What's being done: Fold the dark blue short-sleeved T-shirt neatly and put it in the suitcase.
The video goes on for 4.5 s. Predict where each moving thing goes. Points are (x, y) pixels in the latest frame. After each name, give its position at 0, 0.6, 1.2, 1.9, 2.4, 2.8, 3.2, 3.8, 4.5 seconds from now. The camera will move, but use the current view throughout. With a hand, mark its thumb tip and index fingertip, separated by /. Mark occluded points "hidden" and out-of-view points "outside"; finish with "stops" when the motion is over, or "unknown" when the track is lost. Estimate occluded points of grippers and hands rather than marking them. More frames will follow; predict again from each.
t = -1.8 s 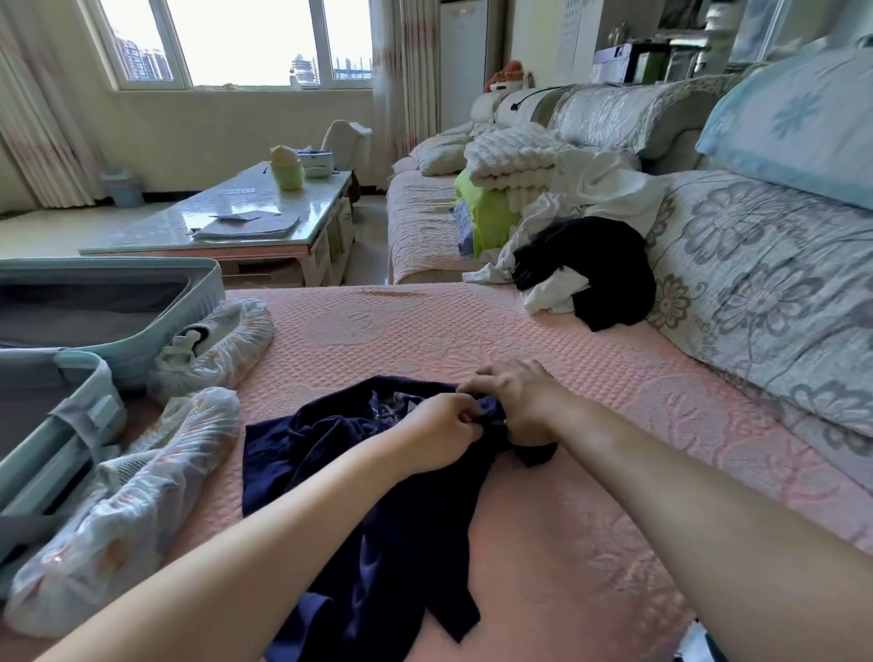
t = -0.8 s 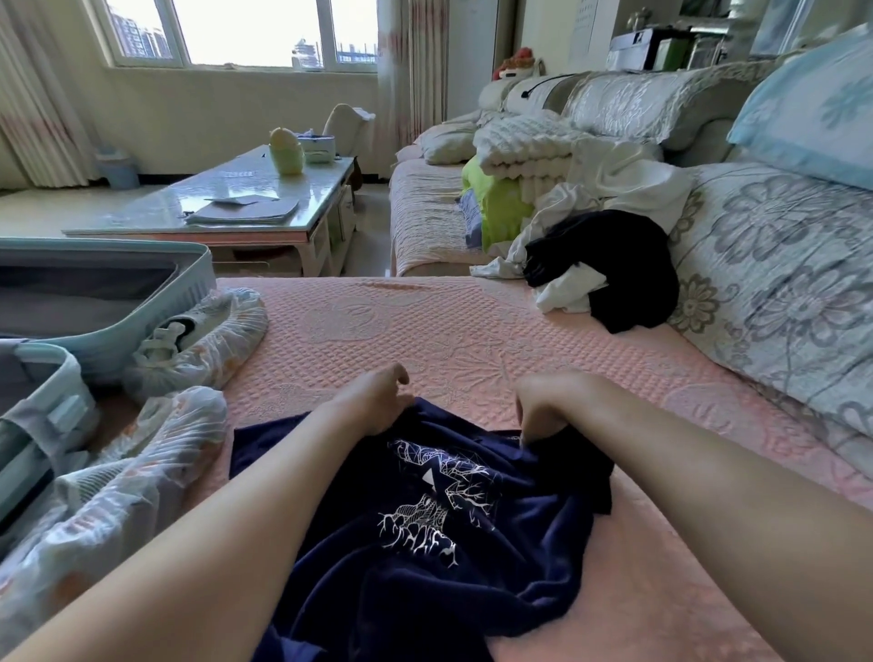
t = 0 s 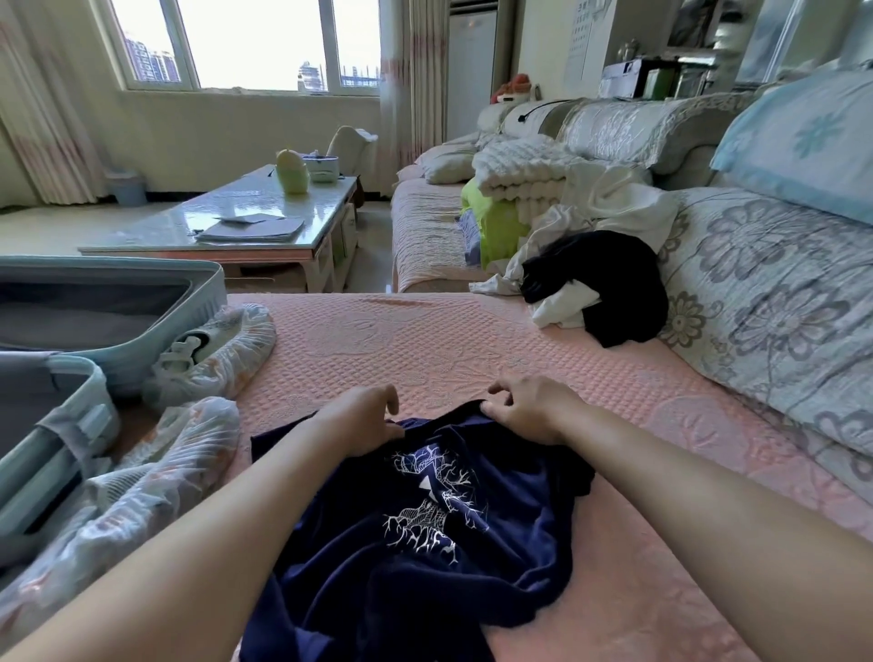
dark blue T-shirt with tree print: (423, 532) (437, 486) (413, 458) (437, 441) (455, 424) (446, 434) (432, 454) (409, 480) (408, 482)
left hand: (404, 430)/(394, 412) (366, 339)/(379, 352) (428, 359)/(430, 338) (468, 348)/(468, 359) (467, 299)/(470, 297) (486, 357)/(484, 328) (474, 403)/(479, 384) (400, 652)/(422, 512) outside/(405, 507)
right hand: (482, 403)/(490, 388) (511, 338)/(526, 361) (496, 375)/(501, 379) (549, 359)/(544, 342) (551, 347)/(553, 328) (517, 381)/(516, 368) (553, 383)/(536, 373) (447, 626)/(450, 568) (478, 553)/(451, 562)

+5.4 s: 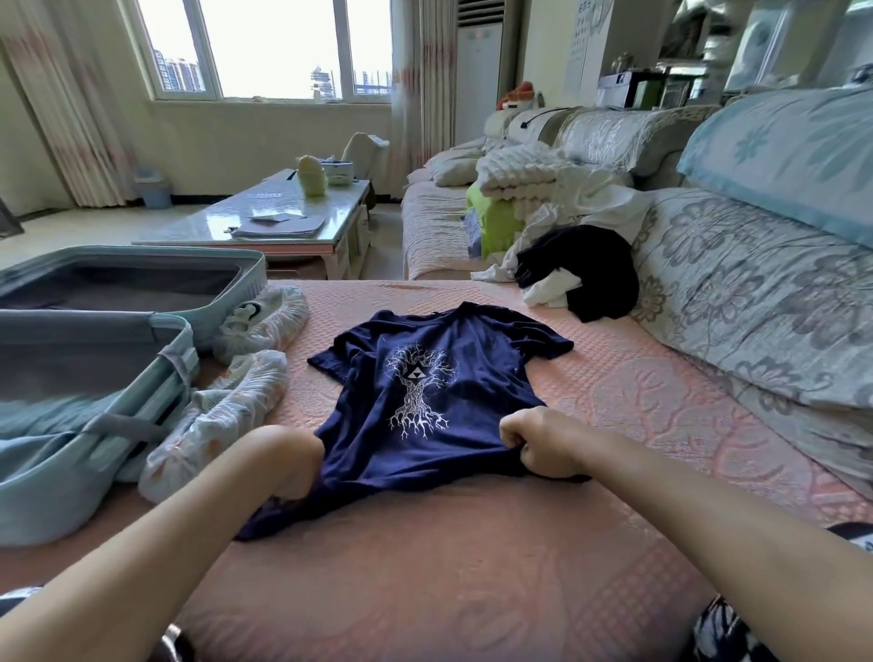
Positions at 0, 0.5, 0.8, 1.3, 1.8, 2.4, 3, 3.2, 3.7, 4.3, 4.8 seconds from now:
dark blue T-shirt with tree print: (420, 407) (425, 399) (453, 442) (447, 443) (443, 425) (447, 415) (442, 404) (440, 408) (454, 405) (453, 402) (447, 404)
left hand: (298, 495)/(294, 492) (413, 493)/(438, 487) (452, 522)/(468, 528) (352, 365)/(359, 354) (330, 337)/(341, 329) (344, 348)/(340, 337) (319, 355)/(324, 345) (337, 357)/(335, 344) (388, 346)/(393, 340) (388, 298)/(392, 305) (312, 337)/(332, 322)
right hand: (534, 451)/(517, 454) (552, 457)/(521, 453) (559, 479)/(562, 490) (439, 369)/(424, 377) (380, 370)/(373, 347) (393, 331)/(399, 319) (380, 325)/(373, 318) (343, 362)/(356, 355) (438, 327)/(440, 314) (433, 307)/(431, 302) (388, 359)/(359, 361)

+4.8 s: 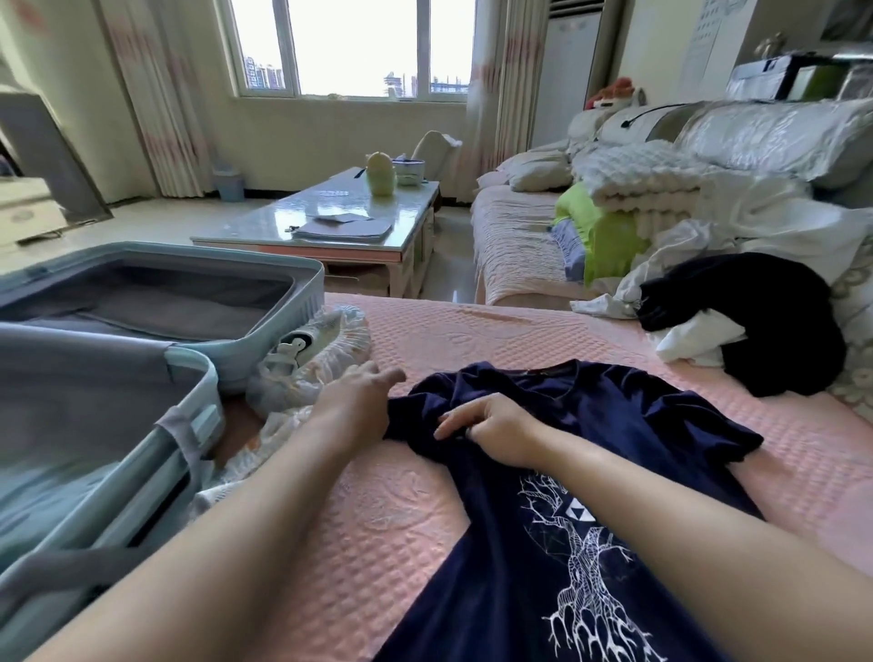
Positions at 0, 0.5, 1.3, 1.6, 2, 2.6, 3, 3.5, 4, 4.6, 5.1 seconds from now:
dark blue T-shirt with tree print: (573, 532) (574, 510) (560, 509) (555, 540) (582, 592) (584, 636) outside outside (625, 627) (583, 443) (551, 428)
left hand: (376, 397)/(404, 373) (408, 401)/(423, 394) (386, 374)/(404, 359) (425, 483)/(412, 490) (439, 554)/(423, 579) (323, 649)/(321, 646) outside outside outside (523, 376)/(516, 318) (483, 481)/(513, 456)
right hand: (481, 439)/(439, 439) (486, 374)/(494, 379) (480, 381)/(472, 357) (489, 464)/(478, 436) (520, 568)/(514, 510) (547, 595)/(540, 529) outside outside outside (683, 385)/(680, 357) (671, 495)/(618, 450)

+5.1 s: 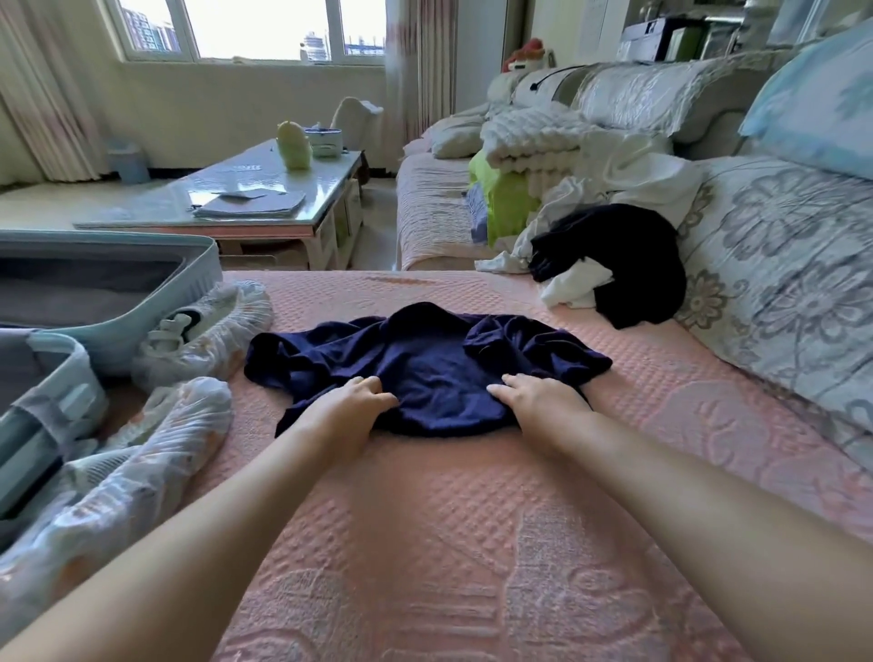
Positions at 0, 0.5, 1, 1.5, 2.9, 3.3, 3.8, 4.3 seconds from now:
dark blue T-shirt with tree print: (430, 371) (438, 443) (426, 440) (430, 439) (476, 461) (450, 461) (457, 467) (442, 447)
left hand: (370, 425)/(398, 401) (356, 513)/(383, 500) (580, 566)/(579, 495) (602, 493)/(613, 484) (571, 383)/(592, 333) (504, 412)/(505, 377) (367, 439)/(387, 400) (306, 340)/(314, 308)
right hand: (528, 414)/(490, 384) (537, 462)/(511, 476) (593, 413)/(592, 418) (646, 402)/(626, 401) (609, 409)/(622, 379) (574, 429)/(542, 383) (448, 411)/(420, 383) (405, 343)/(401, 338)

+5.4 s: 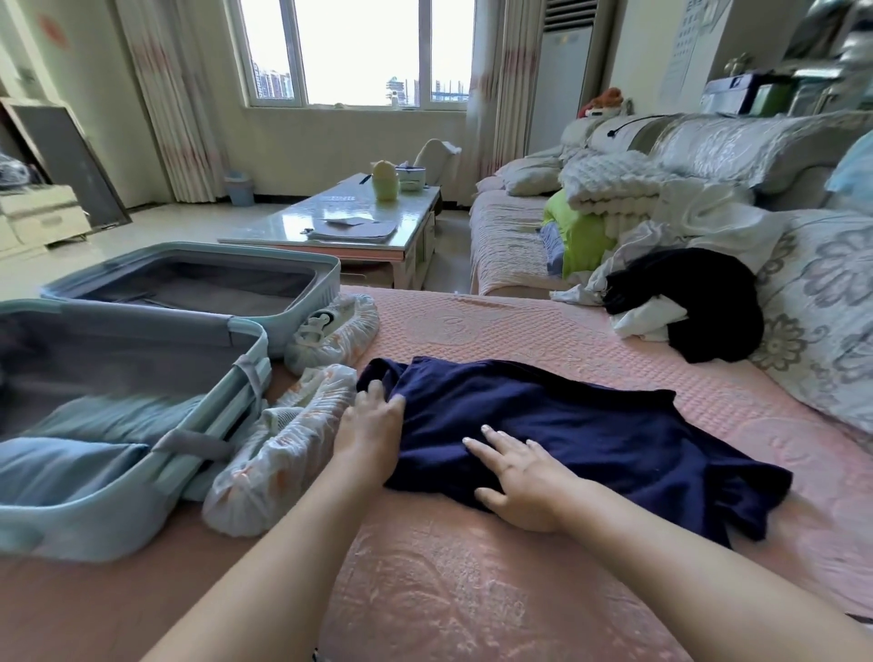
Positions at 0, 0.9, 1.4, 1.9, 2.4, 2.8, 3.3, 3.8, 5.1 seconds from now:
dark blue T-shirt with tree print: (559, 437) (540, 442) (546, 444) (537, 446) (506, 428) (478, 430) (481, 446) (475, 447) (475, 436)
left hand: (382, 425)/(401, 400) (585, 531)/(598, 487) (661, 557)/(665, 488) (695, 558)/(696, 558) (560, 443)/(567, 449) (470, 465)/(455, 477) (515, 397)/(509, 358) (473, 371)/(472, 352) (456, 408)/(469, 410)
right hand: (476, 489)/(464, 434) (680, 501)/(664, 448) (689, 511)/(675, 476) (741, 511)/(697, 449) (645, 369)/(630, 371) (561, 397)/(530, 354) (566, 377)/(554, 361) (547, 375)/(537, 368) (497, 447)/(501, 404)

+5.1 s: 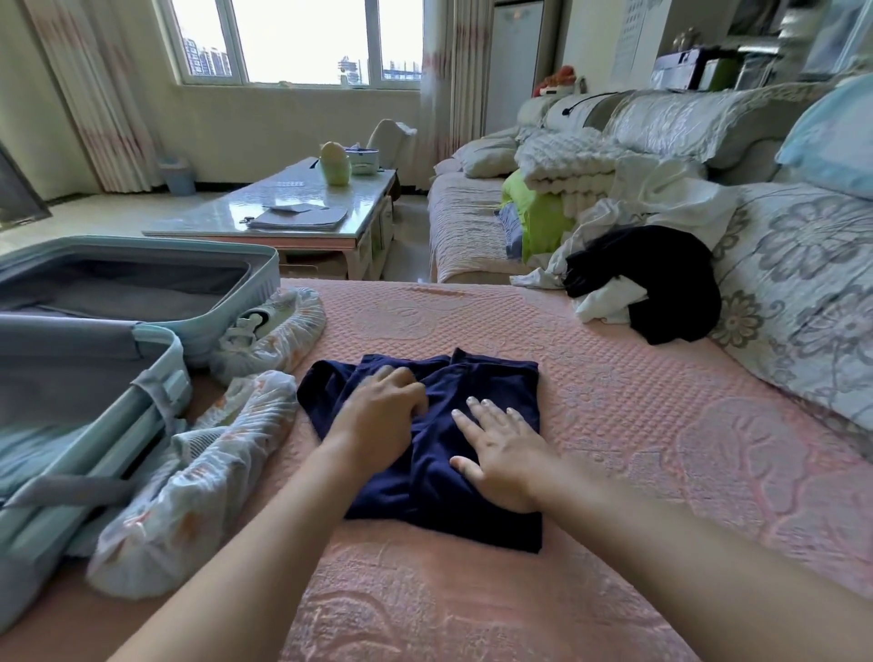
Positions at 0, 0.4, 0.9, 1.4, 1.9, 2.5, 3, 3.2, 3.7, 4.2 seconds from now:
dark blue T-shirt with tree print: (430, 444) (426, 434) (426, 430) (548, 459) (550, 474) (557, 467) (594, 459) (634, 480) (623, 476) (651, 473)
left hand: (407, 415)/(421, 416) (466, 474)/(480, 424) (528, 510)/(535, 489) (717, 540)/(727, 519) (564, 476)/(542, 429) (486, 599)/(521, 499) (532, 435)/(549, 434) (637, 461)/(662, 470) (533, 446)/(573, 392) (624, 407)/(656, 349)
right hand: (454, 454)/(458, 404) (510, 449)/(494, 415) (522, 401)/(495, 387) (649, 407)/(609, 389) (568, 443)/(551, 409) (543, 519)/(541, 462) (576, 472)/(553, 448) (680, 424)/(655, 396) (606, 471)/(604, 403) (682, 441)/(698, 418)

